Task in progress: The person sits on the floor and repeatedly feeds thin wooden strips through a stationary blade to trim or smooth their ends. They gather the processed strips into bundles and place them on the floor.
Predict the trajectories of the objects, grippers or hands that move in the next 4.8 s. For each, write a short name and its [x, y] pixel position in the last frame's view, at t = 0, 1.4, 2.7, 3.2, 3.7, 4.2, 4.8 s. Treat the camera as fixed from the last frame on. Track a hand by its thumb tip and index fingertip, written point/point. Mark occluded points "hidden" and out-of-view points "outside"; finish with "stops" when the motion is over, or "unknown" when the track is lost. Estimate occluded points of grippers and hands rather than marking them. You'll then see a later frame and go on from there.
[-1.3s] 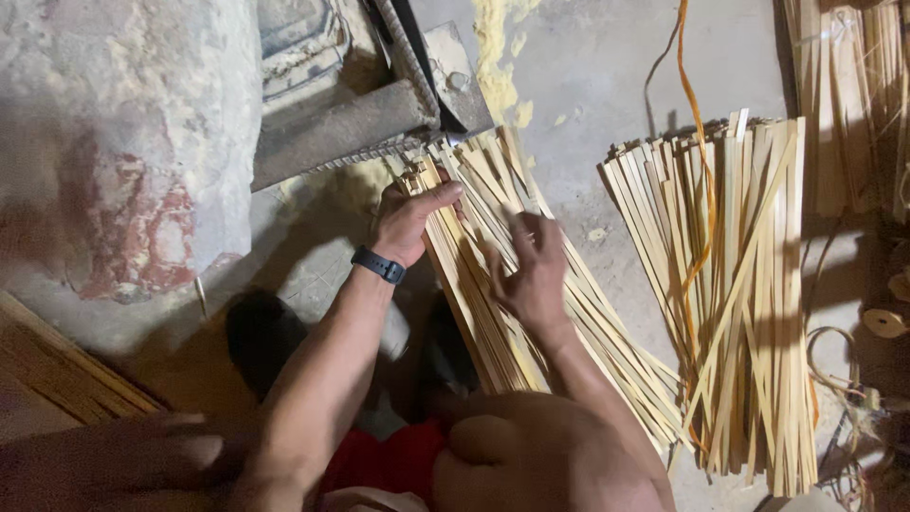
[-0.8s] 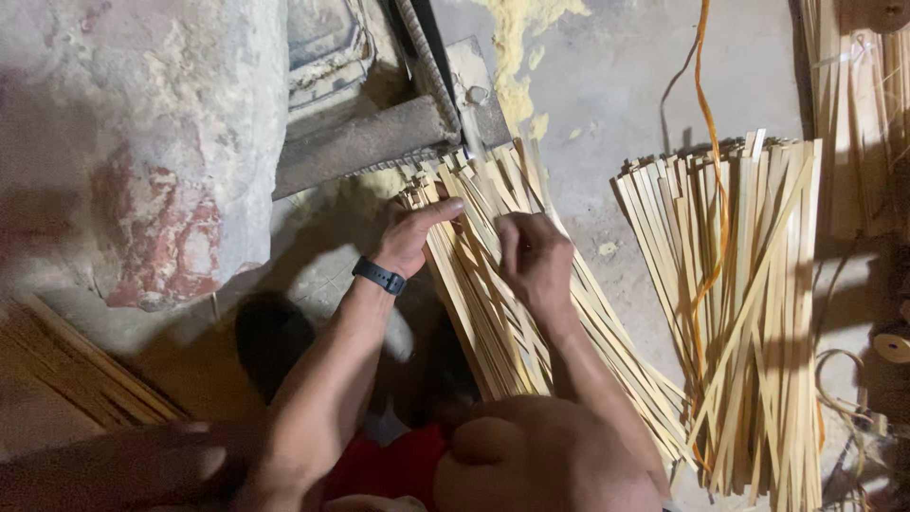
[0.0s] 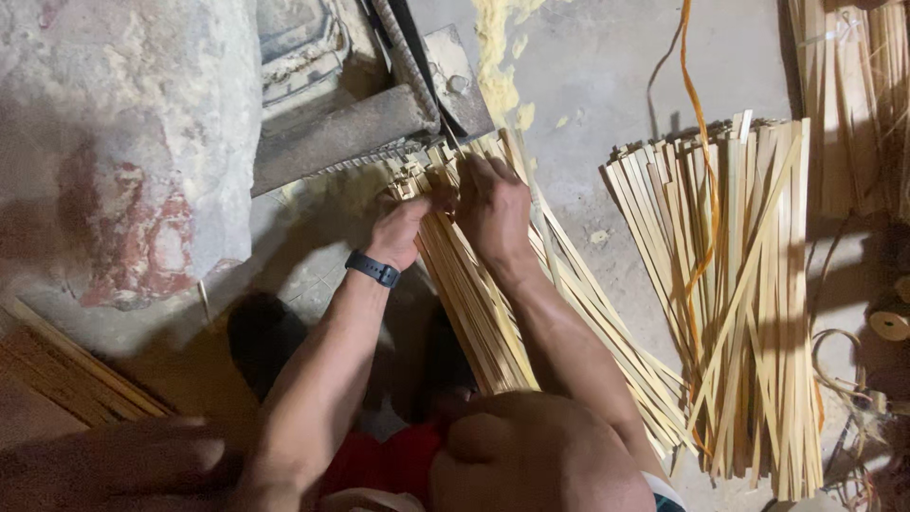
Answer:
left hand: [436, 189]/[456, 184] [447, 202]/[462, 196] [458, 205]/[459, 198] [433, 223]/[440, 187] [462, 205]/[456, 203] [448, 223]/[448, 223] [452, 217]/[452, 219]
right hand: [471, 175]/[464, 168] [464, 190]/[472, 186] [498, 245]/[498, 238] [462, 180]/[464, 164] [492, 255]/[485, 239] [450, 189]/[469, 177] [486, 194]/[478, 178]

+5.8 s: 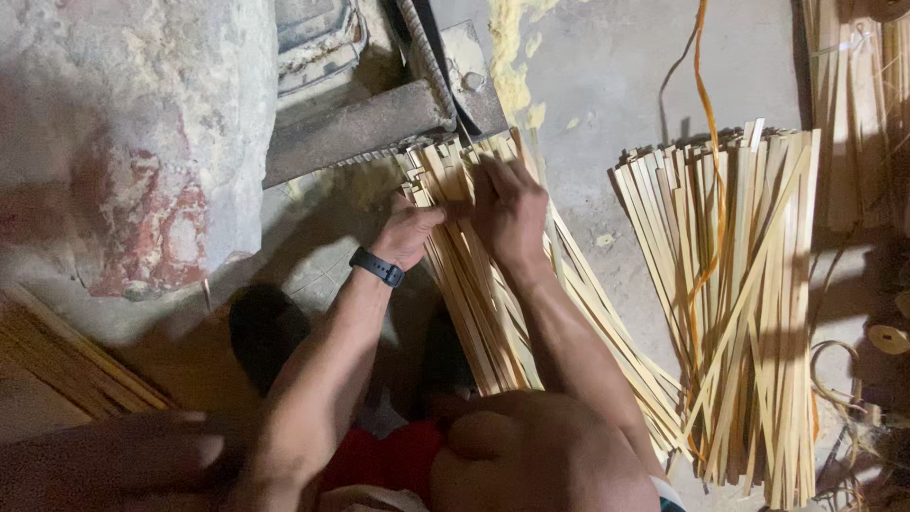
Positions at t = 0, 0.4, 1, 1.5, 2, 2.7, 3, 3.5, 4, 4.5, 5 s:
left hand: [451, 210]/[451, 197] [465, 209]/[465, 202] [463, 196]/[474, 202] [456, 198]/[464, 196] [448, 198]/[463, 188] [454, 199]/[460, 188] [454, 205]/[459, 198] [455, 219]/[462, 196] [471, 204]/[470, 198] [451, 204]/[421, 188] [463, 208]/[461, 211]
right hand: [479, 172]/[478, 158] [496, 245]/[495, 227] [509, 219]/[500, 206] [486, 193]/[480, 188] [490, 186]/[478, 189] [499, 204]/[496, 191] [490, 188]/[483, 177] [499, 205]/[494, 210] [491, 256]/[498, 232] [473, 186]/[481, 167] [500, 243]/[497, 230]

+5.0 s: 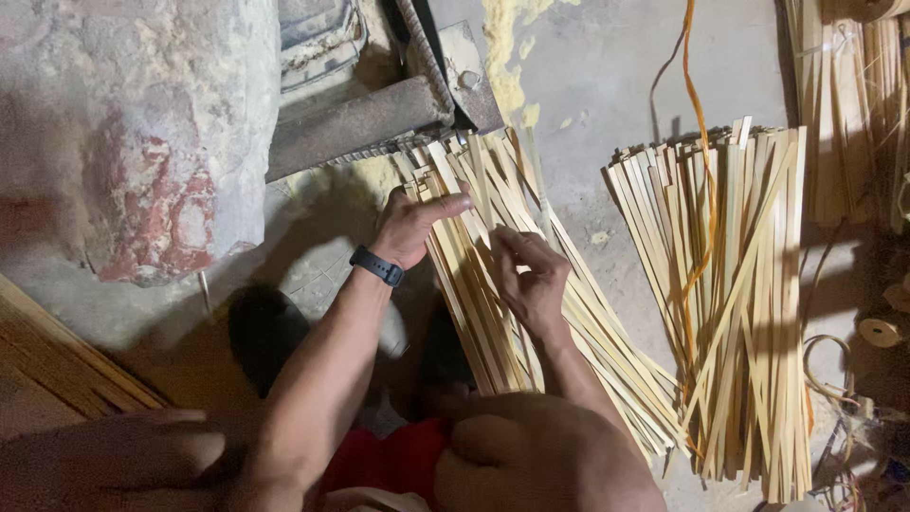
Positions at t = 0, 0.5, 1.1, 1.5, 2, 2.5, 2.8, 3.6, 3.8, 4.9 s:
left hand: [461, 207]/[459, 210] [454, 199]/[452, 197] [462, 200]/[465, 198] [453, 198]/[455, 199] [442, 208]/[397, 187] [462, 200]/[465, 187] [437, 209]/[420, 194] [441, 197]/[430, 186] [460, 192]/[457, 194] [441, 209]/[425, 186]
right hand: [497, 240]/[494, 227] [507, 223]/[502, 211] [506, 232]/[514, 210] [503, 217]/[497, 202] [456, 188]/[469, 158] [494, 216]/[491, 209] [465, 191]/[472, 168] [468, 176]/[466, 160] [499, 224]/[500, 200] [468, 178]/[470, 179]

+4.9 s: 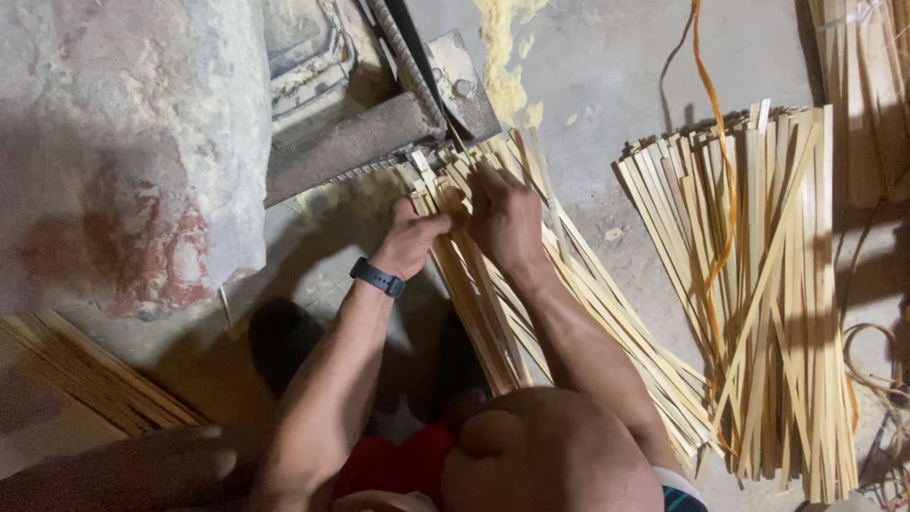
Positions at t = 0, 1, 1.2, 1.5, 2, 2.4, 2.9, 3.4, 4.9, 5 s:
left hand: [450, 215]/[434, 192] [446, 212]/[429, 190] [464, 211]/[445, 208] [465, 204]/[458, 193] [448, 201]/[429, 191] [460, 198]/[464, 194] [447, 205]/[423, 190] [458, 200]/[461, 194] stops
right hand: [474, 183]/[476, 184] [472, 190]/[472, 175] [502, 235]/[507, 208] [506, 240]/[502, 215] [475, 194]/[474, 190] [511, 250]/[522, 223] [460, 187]/[475, 187] [508, 249]/[496, 226] [508, 252]/[505, 231] [510, 247]/[507, 223]

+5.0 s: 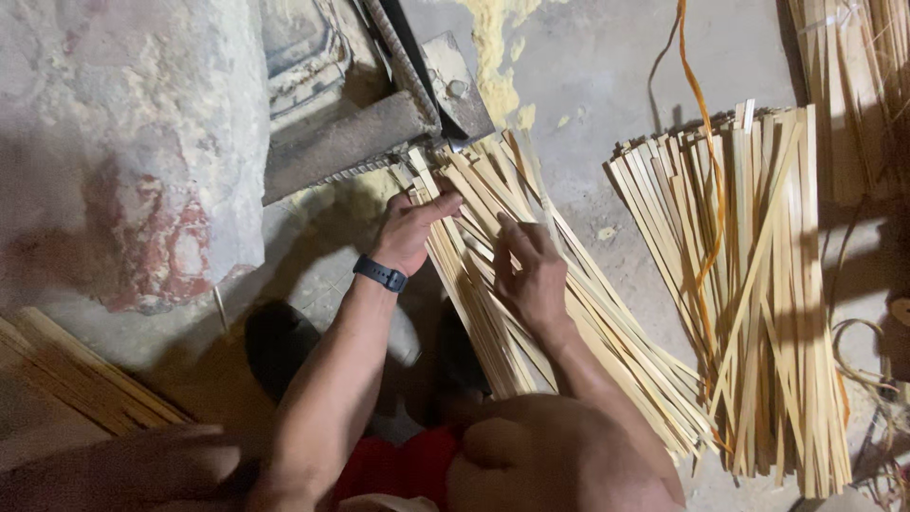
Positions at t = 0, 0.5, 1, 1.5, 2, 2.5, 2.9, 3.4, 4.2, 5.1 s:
left hand: [455, 202]/[457, 197] [455, 202]/[461, 192] [451, 212]/[437, 197] [450, 201]/[459, 190] [468, 201]/[469, 200] [444, 231]/[443, 201] [461, 217]/[458, 197] [449, 206]/[451, 186] [447, 205]/[445, 195] [462, 203]/[456, 190]
right hand: [504, 247]/[501, 224] [502, 235]/[494, 227] [476, 198]/[477, 180] [490, 201]/[486, 196] [497, 245]/[507, 215] [481, 189]/[476, 170] [511, 241]/[514, 217] [503, 224]/[497, 218] [468, 192]/[467, 192] [513, 234]/[523, 207]

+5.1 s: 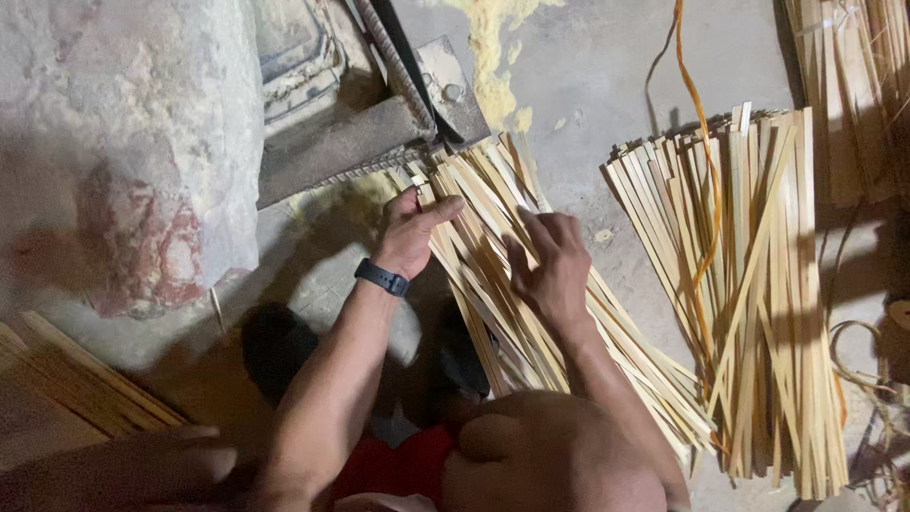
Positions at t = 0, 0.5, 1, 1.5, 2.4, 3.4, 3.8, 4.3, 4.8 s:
bundle of thin wooden strips: [461, 282] [458, 283] [461, 284] [463, 285] [457, 285] [460, 283] [449, 284] stops
thin wooden strip: hidden hidden hidden hidden hidden hidden [481, 266] [487, 241] [491, 270]
left hand: [459, 205]/[453, 192] [449, 208]/[446, 195] [458, 200]/[460, 189] [444, 211]/[449, 197] [449, 211]/[450, 199] [452, 233]/[456, 220] [454, 214]/[459, 210] [448, 210]/[451, 204] [467, 214]/[471, 208]
right hand: [510, 237]/[519, 210] [459, 195]/[463, 165] [491, 253]/[493, 231] [461, 198]/[466, 174] [467, 179]/[459, 175] [504, 223]/[499, 206] [487, 260]/[481, 247] [484, 204]/[478, 181] [496, 259]/[496, 240]

